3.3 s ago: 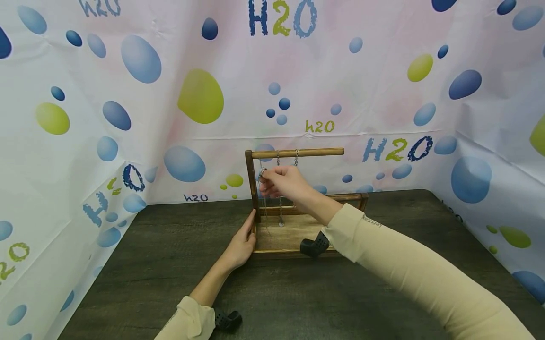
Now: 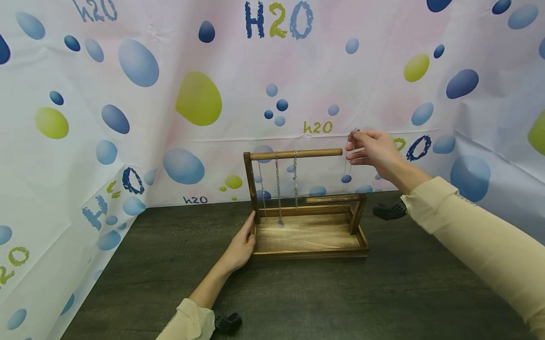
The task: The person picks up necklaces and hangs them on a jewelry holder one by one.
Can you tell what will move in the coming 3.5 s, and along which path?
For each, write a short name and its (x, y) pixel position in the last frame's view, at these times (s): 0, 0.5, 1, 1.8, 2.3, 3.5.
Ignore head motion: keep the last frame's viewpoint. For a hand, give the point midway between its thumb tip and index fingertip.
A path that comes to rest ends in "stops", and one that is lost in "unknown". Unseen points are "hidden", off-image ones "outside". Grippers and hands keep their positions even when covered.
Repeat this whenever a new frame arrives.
thin silver necklace with pendant: (350, 152) (343, 152) (329, 155) (314, 157) (310, 157) (313, 173)
right hand: (350, 137) (343, 137) (329, 140) (314, 141) (309, 146) (314, 182)

